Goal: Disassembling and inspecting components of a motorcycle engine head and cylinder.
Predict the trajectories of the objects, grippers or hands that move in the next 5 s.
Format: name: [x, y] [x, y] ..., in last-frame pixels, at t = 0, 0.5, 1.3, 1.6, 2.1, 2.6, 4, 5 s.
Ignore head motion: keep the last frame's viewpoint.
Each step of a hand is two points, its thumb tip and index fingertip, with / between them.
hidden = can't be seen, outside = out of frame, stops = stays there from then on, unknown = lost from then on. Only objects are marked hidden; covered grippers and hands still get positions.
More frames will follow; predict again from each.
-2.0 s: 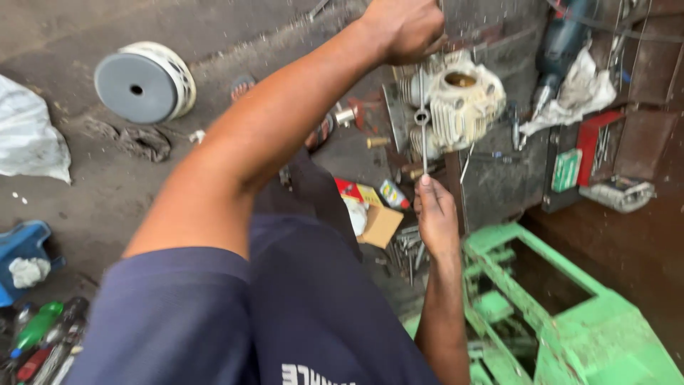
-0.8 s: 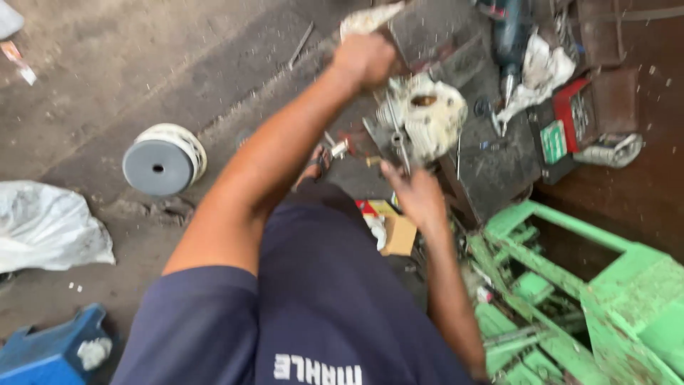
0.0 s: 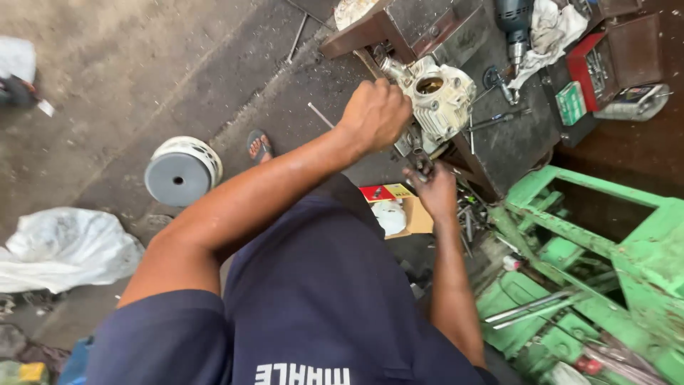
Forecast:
steel T-handle wrench: [407, 153] [413, 152] [408, 139] [416, 142] [422, 142] [411, 138] stops
left hand: [391, 114]/[386, 108] [403, 122]/[387, 116] [394, 82]/[382, 77] [394, 120]/[381, 108] [398, 111]/[385, 104] [392, 99]/[377, 92] [393, 118]/[381, 116] [392, 107]/[380, 101]
right hand: [406, 172]/[425, 174] [409, 170]/[424, 166] [403, 178]/[424, 184] [420, 172]/[437, 164] [416, 180]/[434, 174] [409, 185]/[426, 179] [416, 173]/[434, 170] [412, 175]/[431, 180]

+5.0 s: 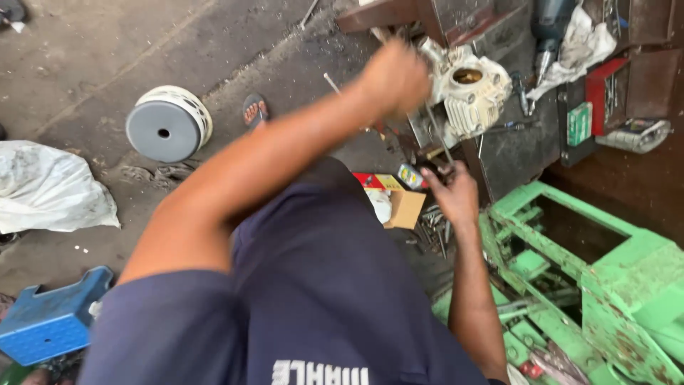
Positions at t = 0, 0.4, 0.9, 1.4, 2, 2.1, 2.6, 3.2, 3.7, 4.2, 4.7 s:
steel T-handle wrench: [435, 127] [427, 120] [440, 130] [437, 130] [368, 160] [360, 169] [376, 201] [423, 149] [426, 120] [435, 121] [442, 126]
left hand: [421, 93]/[410, 84] [432, 77]/[420, 61] [421, 70]/[408, 73] [416, 67]/[407, 70] [359, 103]/[357, 101] [341, 130]/[334, 127] [355, 183]/[362, 174] [325, 156]/[318, 147] [383, 113]/[380, 96] [383, 111]/[380, 107] [385, 108]/[383, 104]
right hand: [425, 169]/[442, 176] [407, 183]/[429, 186] [447, 161]/[445, 170] [447, 161]/[445, 174] [396, 187]/[393, 187] [375, 196]/[380, 204] [377, 212]/[382, 202] [407, 164]/[413, 157] [425, 133]/[431, 123] [424, 133]/[428, 123] [430, 137]/[444, 119]

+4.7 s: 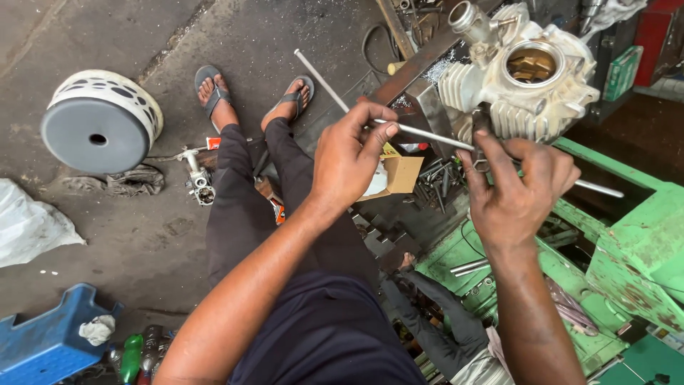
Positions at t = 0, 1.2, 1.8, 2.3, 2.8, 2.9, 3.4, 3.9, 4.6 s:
steel T-handle wrench: [481, 151] [474, 145] [470, 143] [482, 148] [470, 134] [467, 145] [479, 151] [474, 148] [468, 154]
left hand: [393, 128]/[387, 119] [386, 115]/[384, 112] [381, 119]/[381, 114] [497, 168]/[497, 131] [598, 156]/[619, 95] [562, 137]/[567, 69] [472, 178]/[459, 137] [478, 170]/[447, 144] [468, 178]/[444, 151]
right hand: [460, 161]/[482, 138] [444, 147]/[469, 133] [445, 147]/[468, 135] [457, 149]/[476, 127] [500, 117]/[549, 118] [482, 143]/[507, 138] [473, 152]/[487, 132] [476, 162]/[498, 148] [465, 164]/[482, 149]

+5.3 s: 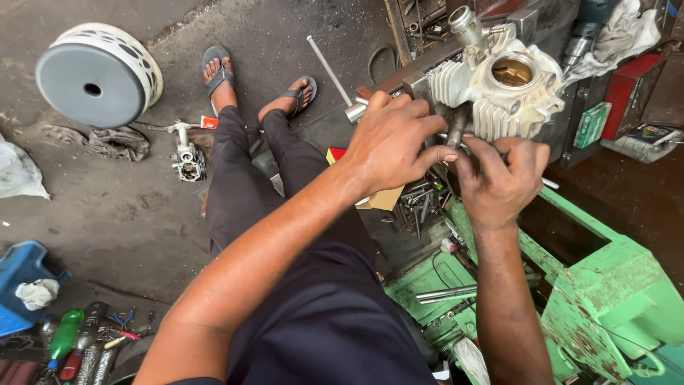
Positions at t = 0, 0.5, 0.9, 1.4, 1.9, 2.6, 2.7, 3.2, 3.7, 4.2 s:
left hand: [458, 158]/[439, 133] [464, 155]/[443, 129] [465, 158]/[444, 130] [439, 131]/[420, 100] [321, 30]/[364, 27] [338, 6]/[377, 31] [340, 2]/[379, 29] outside/[395, 14] outside/[428, 11] [443, 157]/[429, 124]
right hand: [455, 152]/[472, 140] [465, 153]/[486, 145] [469, 153]/[484, 146] [480, 158]/[496, 172] [480, 160]/[494, 170] [476, 162]/[492, 176] [475, 162]/[491, 177] [468, 162]/[479, 178] [463, 164]/[475, 176] [488, 161]/[507, 163]

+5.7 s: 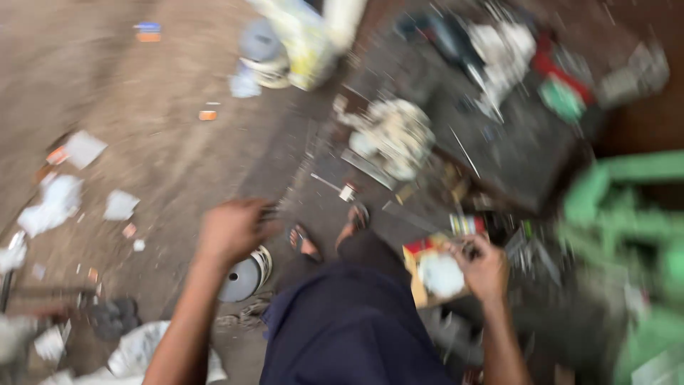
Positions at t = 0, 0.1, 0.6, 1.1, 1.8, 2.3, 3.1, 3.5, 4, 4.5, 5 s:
finned engine cylinder head: [391, 137] [391, 137] [391, 137] [391, 137] [389, 143] [362, 151] [345, 133] [350, 151] [361, 142] [407, 109] [412, 144]
steel T-handle wrench: [466, 250] [476, 252] [458, 184] [559, 142] hidden hidden hidden hidden hidden [507, 134] [507, 134]
steel vise handle: [328, 183] [328, 183] [328, 183] [328, 183] [339, 232] [329, 219] [315, 200] [362, 211] hidden hidden hidden
left hand: [274, 224]/[274, 206] [256, 217]/[255, 213] [434, 190]/[421, 180] [383, 126]/[377, 104] [364, 140]/[369, 123] [330, 138]/[336, 127] [315, 123]/[329, 114] [318, 138]/[317, 126] [327, 118]/[338, 113] [373, 103]/[367, 134] [361, 147]/[362, 150]
right hand: [444, 247]/[454, 241] [458, 258]/[464, 256] [435, 216]/[427, 213] [524, 157]/[521, 162] [339, 222]/[335, 218] [314, 175]/[314, 162] [368, 213]/[356, 199] [371, 222]/[358, 218] [363, 221]/[367, 218] [388, 127]/[437, 140] [408, 182]/[399, 166]

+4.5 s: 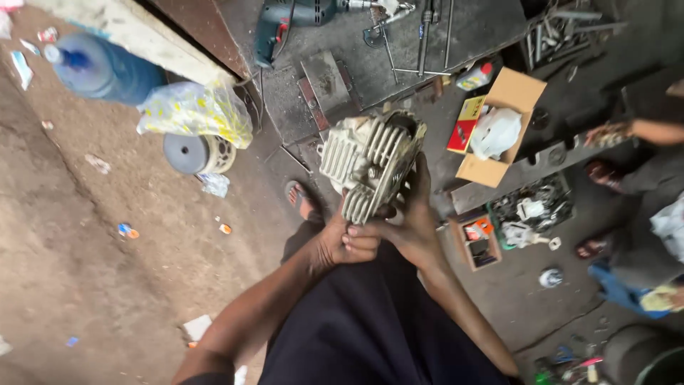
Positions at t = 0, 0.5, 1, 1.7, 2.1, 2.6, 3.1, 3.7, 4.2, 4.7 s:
finned engine cylinder head: [371, 163] [400, 166] [377, 163] [356, 193] [354, 190] [353, 186] [378, 186] [386, 154] [410, 98] [376, 95]
left hand: [344, 188]/[370, 219] [379, 233]/[375, 217] [332, 208]/[350, 147] [271, 193]/[356, 167] [261, 191]/[340, 168] [246, 187]/[320, 153] [264, 137]/[241, 102] [324, 156]/[321, 140] [259, 147]/[253, 131] [322, 114]/[313, 107]
right hand: [383, 214]/[417, 153] [434, 205]/[406, 181] [330, 230]/[439, 159] [357, 284]/[423, 170] [365, 277]/[390, 201] [348, 255]/[356, 223] [362, 226]/[370, 206] [386, 190]/[398, 169] [409, 116]/[444, 99] [387, 115]/[418, 101]

